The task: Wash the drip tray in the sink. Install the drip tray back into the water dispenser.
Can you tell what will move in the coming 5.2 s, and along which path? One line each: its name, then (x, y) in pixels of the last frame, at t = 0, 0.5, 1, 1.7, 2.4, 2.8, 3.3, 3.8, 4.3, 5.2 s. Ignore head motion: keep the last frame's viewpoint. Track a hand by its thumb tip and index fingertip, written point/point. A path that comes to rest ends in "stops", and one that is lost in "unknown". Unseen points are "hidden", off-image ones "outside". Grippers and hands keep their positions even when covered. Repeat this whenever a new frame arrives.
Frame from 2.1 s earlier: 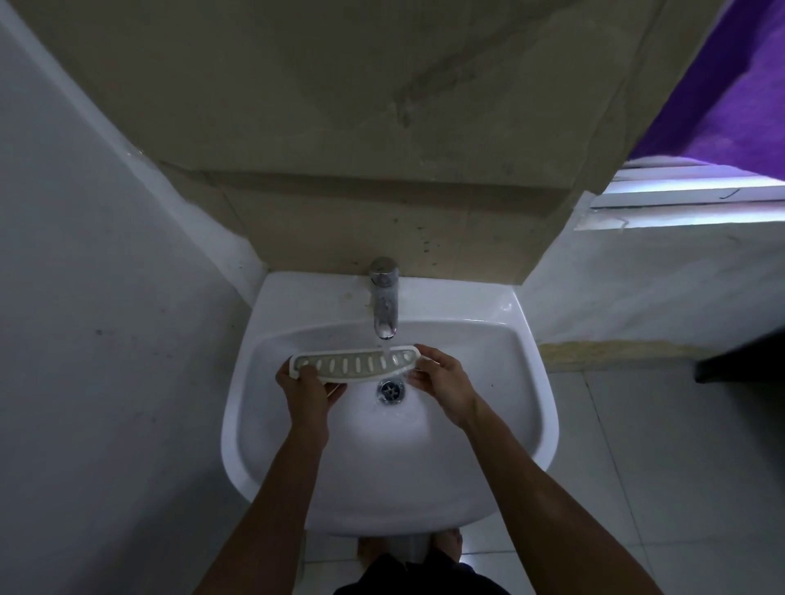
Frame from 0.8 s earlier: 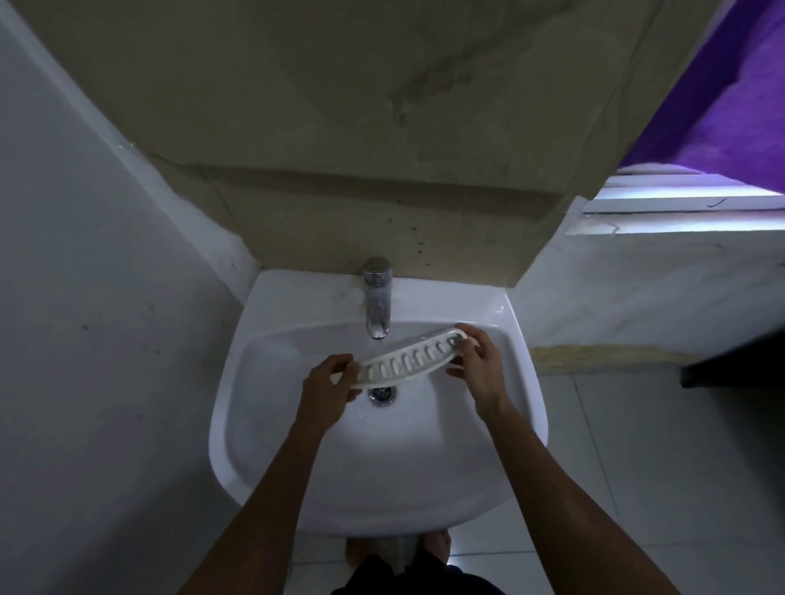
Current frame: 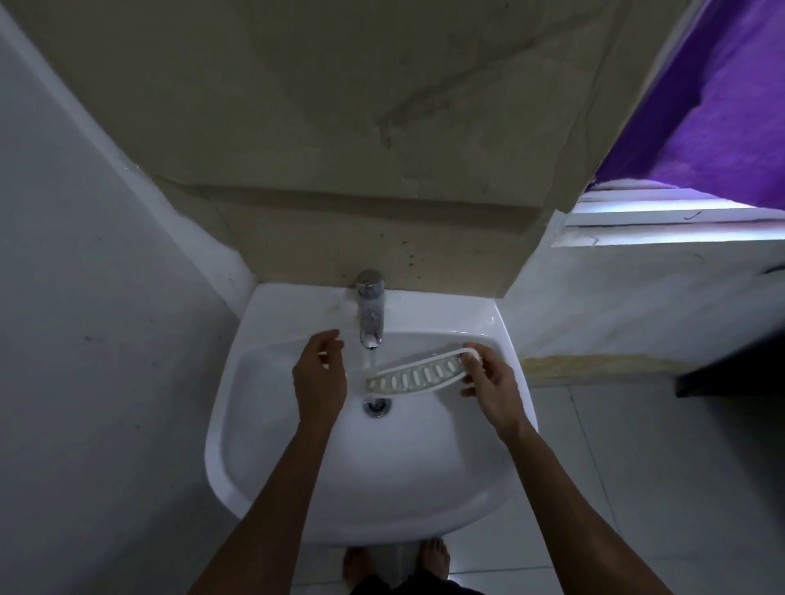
white slotted drip tray: (421, 374) (419, 370) (418, 369) (394, 358) (393, 372) (408, 368) (451, 395) (690, 414) outside outside
left hand: (329, 345)/(336, 332) (343, 337)/(354, 298) (345, 371)/(341, 367) (331, 367)/(332, 353) (327, 378)/(334, 374) (329, 358)/(340, 392) (359, 367)/(371, 391) (605, 351)/(596, 379) outside outside
right hand: (469, 356)/(462, 350) (471, 351)/(462, 348) (469, 345)/(461, 338) (459, 350)/(441, 329) (456, 353)/(443, 343) (481, 343)/(469, 337) (556, 383)/(532, 378) outside/(783, 430) outside outside

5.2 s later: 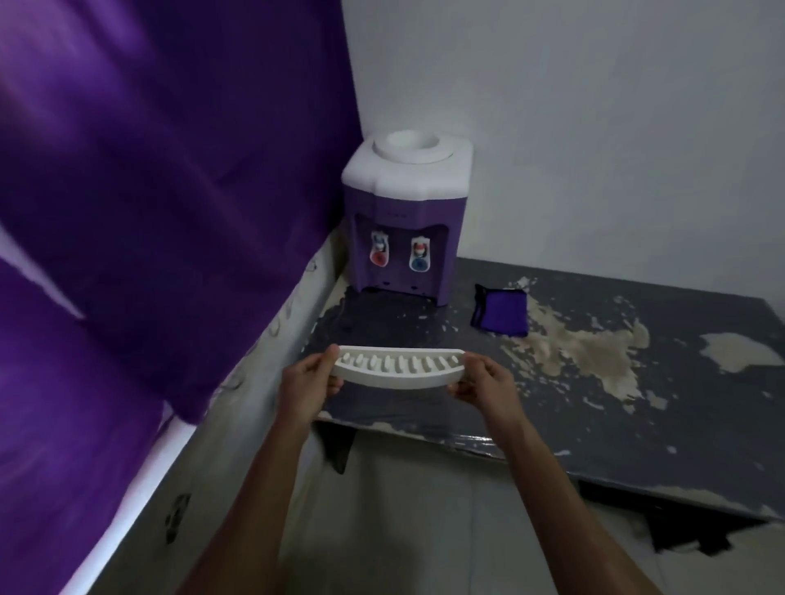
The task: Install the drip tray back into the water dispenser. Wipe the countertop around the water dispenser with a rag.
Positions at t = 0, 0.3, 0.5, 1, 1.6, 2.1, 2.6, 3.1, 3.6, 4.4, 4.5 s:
white slotted drip tray: (399, 366) (408, 318) (411, 291) (405, 292) (400, 297) (399, 295) stops
left hand: (334, 347)/(339, 360) (355, 298)/(358, 310) (362, 276)/(367, 283) (365, 279)/(367, 284) (364, 284)/(365, 287) (366, 284)/(366, 289) (367, 284)/(364, 288) (367, 284)/(368, 285) (367, 285)/(368, 285) (463, 302)/(463, 303) (475, 300)/(474, 299)
right hand: (465, 359)/(453, 361) (464, 313)/(455, 317) (463, 283)/(454, 287) (445, 290)/(439, 293) (432, 299)/(429, 305) (429, 293)/(427, 305) (429, 289)/(428, 301) (430, 294)/(428, 303) (432, 294)/(434, 302) (491, 296)/(495, 306) (501, 298)/(510, 308)

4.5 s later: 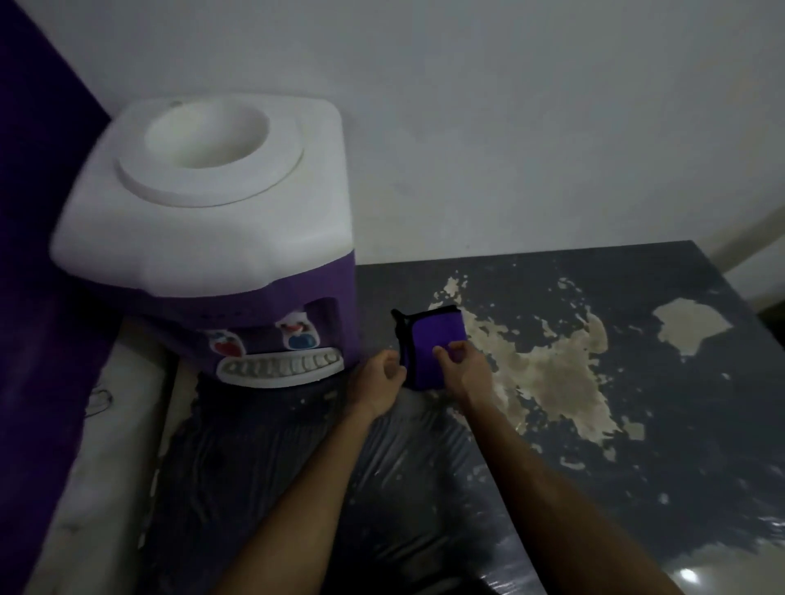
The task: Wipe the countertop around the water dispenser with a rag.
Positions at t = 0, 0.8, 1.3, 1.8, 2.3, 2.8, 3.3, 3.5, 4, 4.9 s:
purple rag with black trim: (432, 346) (435, 356) (406, 365) (341, 409) (306, 400) (314, 415) (332, 382) (330, 377) (315, 375) (332, 371)
left hand: (403, 367)/(399, 357) (429, 339)/(411, 335) (384, 353)/(381, 350) (310, 403)/(314, 399) (250, 394)/(286, 396) (267, 390)/(280, 388) (254, 377)/(256, 399) (255, 370)/(259, 390) (256, 374)/(262, 386) (254, 374)/(265, 384)
right hand: (436, 346)/(449, 349) (452, 329)/(457, 335) (423, 338)/(424, 337) (349, 389)/(351, 384) (278, 424)/(289, 394) (312, 394)/(306, 385) (320, 378)/(324, 370) (325, 366)/(328, 360) (302, 372)/(320, 364) (326, 396)/(324, 360)

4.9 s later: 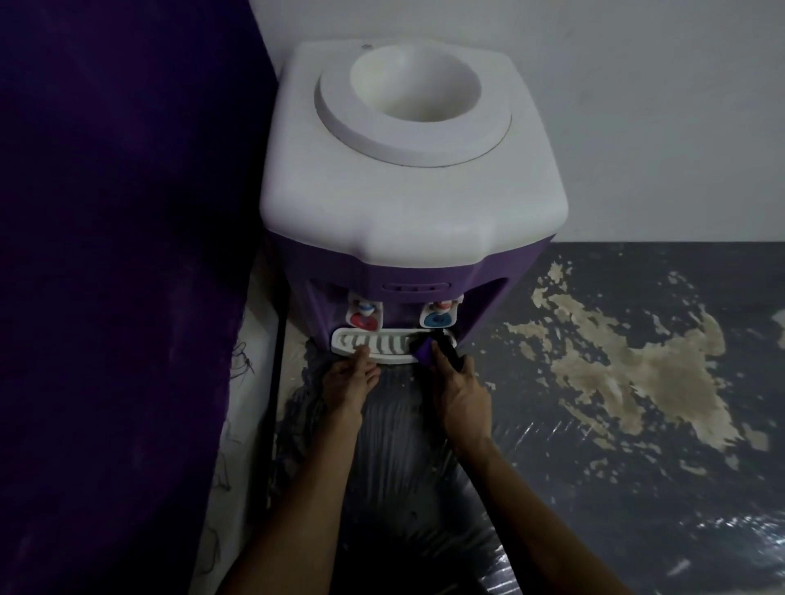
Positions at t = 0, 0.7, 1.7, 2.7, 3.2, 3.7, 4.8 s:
purple rag with black trim: (434, 351) (420, 344) (439, 346) (439, 344) (404, 343) (392, 342) (402, 349)
left hand: (368, 348)/(372, 359) (369, 348)/(375, 362) (353, 351)/(351, 357) (343, 349)/(332, 351) (345, 348)/(337, 356) (344, 349)/(336, 355) (341, 346)/(345, 355)
right hand: (441, 377)/(439, 339) (422, 365)/(423, 329) (441, 364)/(449, 332) (443, 361)/(447, 334) (389, 362)/(394, 337) (387, 368)/(387, 336) (404, 373)/(405, 344)

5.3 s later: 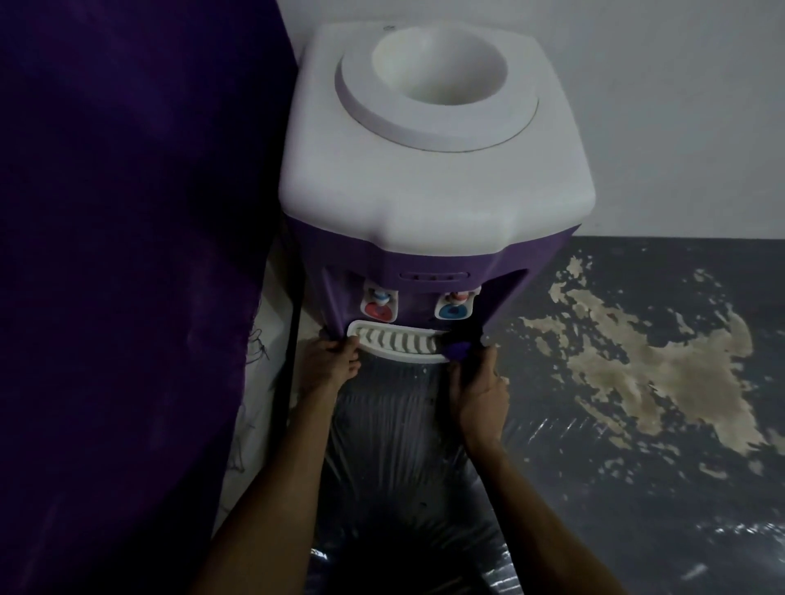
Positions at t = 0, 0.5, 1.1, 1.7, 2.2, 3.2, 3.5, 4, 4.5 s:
purple rag with black trim: (461, 348) (468, 351) (446, 357) (385, 370) (474, 356) (389, 371) (357, 362) (410, 375) (340, 367)
left hand: (357, 336)/(356, 348) (354, 338)/(338, 339) (358, 338)/(334, 340) (360, 337)/(328, 338) (343, 355)/(341, 341) (333, 350)/(350, 332) (326, 345)/(350, 330) (304, 351)/(330, 338) (299, 370)/(308, 347)
right hand: (459, 364)/(474, 356) (460, 361)/(476, 358) (442, 370)/(445, 359) (390, 384)/(390, 364) (466, 374)/(474, 343) (384, 390)/(394, 358) (347, 379)/(346, 347) (405, 397)/(410, 360) (347, 390)/(340, 353)

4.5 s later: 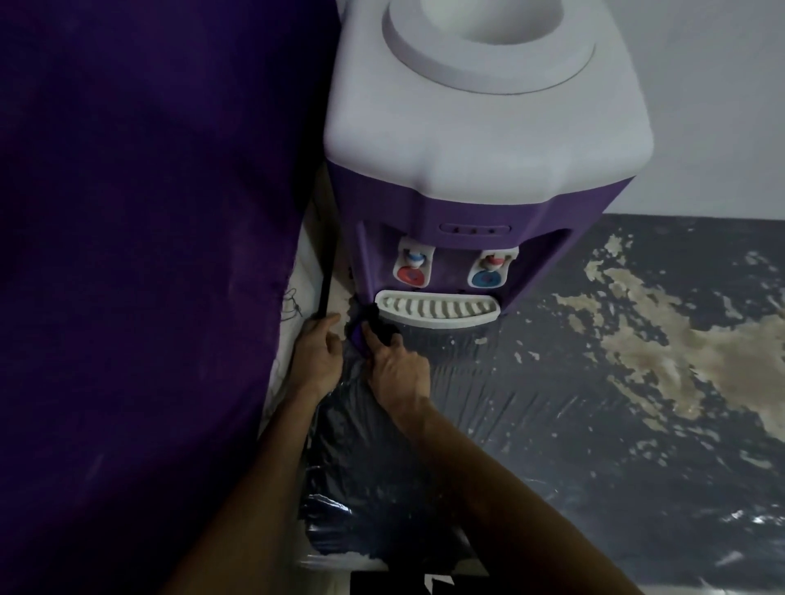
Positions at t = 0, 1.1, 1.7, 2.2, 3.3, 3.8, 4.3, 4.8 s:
purple rag with black trim: (369, 332) (540, 371) (540, 371) (540, 371) (514, 336) (500, 338) (456, 342) (427, 341)
left hand: (329, 333)/(338, 312) (377, 312)/(377, 317) (385, 303)/(373, 315) (390, 303)/(383, 309) (402, 307)/(400, 312) (399, 309)/(400, 314) (399, 308)/(398, 314) (377, 304)/(378, 309)
right hand: (375, 356)/(369, 320) (492, 326)/(496, 325) (483, 311)/(492, 310) (487, 315)/(499, 317) (504, 352)/(522, 326) (472, 350)/(484, 325) (430, 362)/(437, 327) (403, 358)/(410, 322)

